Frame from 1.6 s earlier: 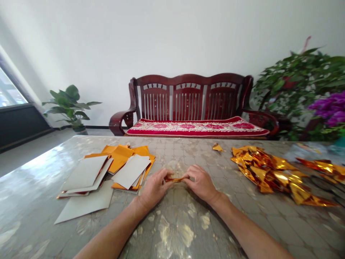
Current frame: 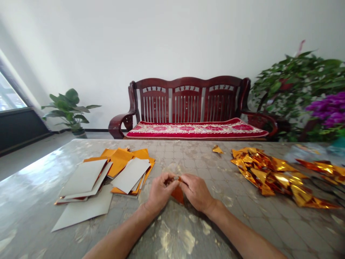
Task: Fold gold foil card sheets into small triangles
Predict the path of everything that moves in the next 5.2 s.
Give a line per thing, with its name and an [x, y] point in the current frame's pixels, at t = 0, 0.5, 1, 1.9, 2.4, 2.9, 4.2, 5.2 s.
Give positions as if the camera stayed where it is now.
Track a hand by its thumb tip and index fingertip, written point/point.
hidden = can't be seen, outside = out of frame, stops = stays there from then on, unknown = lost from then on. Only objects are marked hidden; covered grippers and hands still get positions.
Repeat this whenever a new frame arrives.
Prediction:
folded gold foil sheet: [178, 191] [180, 189] [179, 191] [179, 186] [177, 180] [178, 174] [170, 176] [172, 177]
left hand: [176, 180]/[176, 179] [175, 173]/[174, 181] [177, 179]/[174, 183] [176, 180]/[176, 181] [174, 179]/[175, 181] [170, 176]/[170, 177] [169, 172]/[168, 175] [173, 175]/[171, 175]
right hand: [179, 180]/[183, 189] [179, 178]/[181, 186] [178, 180]/[181, 188] [179, 179]/[180, 184] [178, 179]/[180, 178] [185, 171]/[191, 166] [180, 176]/[179, 173] [180, 175]/[182, 178]

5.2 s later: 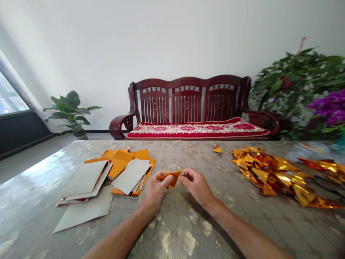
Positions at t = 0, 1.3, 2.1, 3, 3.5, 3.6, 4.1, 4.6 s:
folded gold foil sheet: [172, 178] [178, 184] [178, 189] [179, 193] [179, 195] [178, 195] [180, 180] [180, 180]
left hand: [173, 175]/[171, 176] [176, 179]/[179, 176] [174, 179]/[177, 180] [180, 181]/[179, 186] [179, 182]/[177, 189] [178, 182]/[177, 189] [172, 178]/[176, 175] [175, 180]/[176, 180]
right hand: [180, 176]/[182, 179] [180, 177]/[177, 178] [181, 177]/[179, 175] [181, 174]/[179, 179] [178, 180]/[179, 182] [178, 181]/[178, 182] [187, 171]/[188, 174] [186, 171]/[188, 174]

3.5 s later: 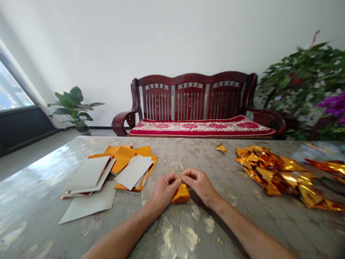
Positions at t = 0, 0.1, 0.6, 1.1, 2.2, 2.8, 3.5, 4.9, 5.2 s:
folded gold foil sheet: [181, 192] [181, 192] [183, 177] [183, 177] [180, 181] [181, 182] [183, 179] [184, 174] [184, 176]
left hand: [181, 179]/[179, 186] [181, 179]/[179, 186] [174, 175]/[178, 172] [177, 177]/[179, 177] [175, 175]/[174, 174] [179, 177]/[179, 183] [175, 174]/[178, 172] [182, 177]/[180, 182] [180, 180]/[182, 181]
right hand: [181, 177]/[182, 179] [181, 178]/[181, 179] [190, 168]/[191, 172] [189, 169]/[190, 171] [185, 172]/[186, 177] [185, 174]/[185, 179] [187, 171]/[187, 176] [189, 165]/[184, 170] [185, 171]/[184, 174]

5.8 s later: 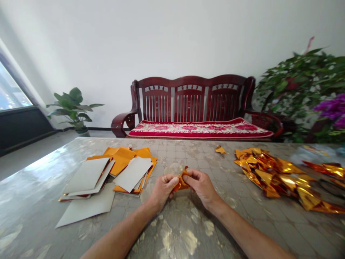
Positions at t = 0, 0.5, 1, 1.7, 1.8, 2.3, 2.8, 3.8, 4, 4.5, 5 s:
folded gold foil sheet: [182, 181] [181, 181] [180, 179] [181, 179] [180, 180] [181, 184] [182, 185] [173, 176] [174, 178] [182, 181] [182, 184]
left hand: [179, 176]/[177, 187] [179, 175]/[177, 187] [177, 174]/[176, 186] [178, 177]/[179, 186] [177, 177]/[178, 185] [180, 179]/[180, 185] [181, 182]/[180, 187] [173, 173]/[171, 175] [174, 175]/[170, 176] [176, 176]/[178, 174] [180, 179]/[179, 185]
right hand: [182, 176]/[183, 179] [181, 176]/[181, 179] [180, 181]/[176, 173] [179, 183]/[177, 181] [180, 181]/[177, 179] [183, 177]/[180, 182] [182, 178]/[181, 176] [181, 190]/[170, 185] [175, 187]/[171, 186] [181, 177]/[180, 179] [184, 174]/[185, 180]

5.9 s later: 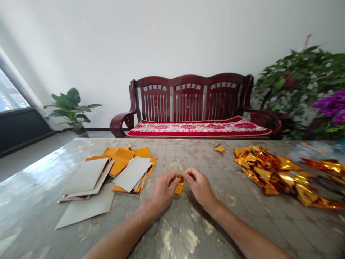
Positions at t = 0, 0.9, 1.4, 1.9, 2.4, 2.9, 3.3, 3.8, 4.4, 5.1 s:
left hand: [179, 178]/[183, 179] [179, 176]/[180, 180] [181, 176]/[180, 181] [184, 175]/[181, 183] [180, 178]/[182, 184] [180, 179]/[180, 177] [174, 173]/[173, 176] [173, 173]/[175, 172] [173, 175]/[175, 172] [174, 175]/[173, 176]

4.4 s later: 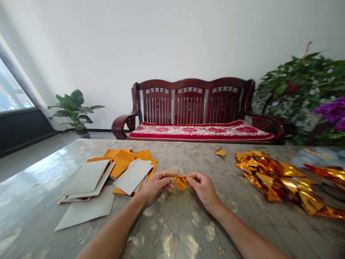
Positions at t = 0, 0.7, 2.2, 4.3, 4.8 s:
left hand: [174, 179]/[176, 175] [175, 179]/[174, 179] [170, 187]/[173, 187] [177, 188]/[180, 194] [175, 186]/[177, 184]
right hand: [187, 177]/[187, 179] [186, 180]/[186, 182] [187, 187]/[180, 185] [184, 187]/[179, 189] [184, 185]/[179, 181]

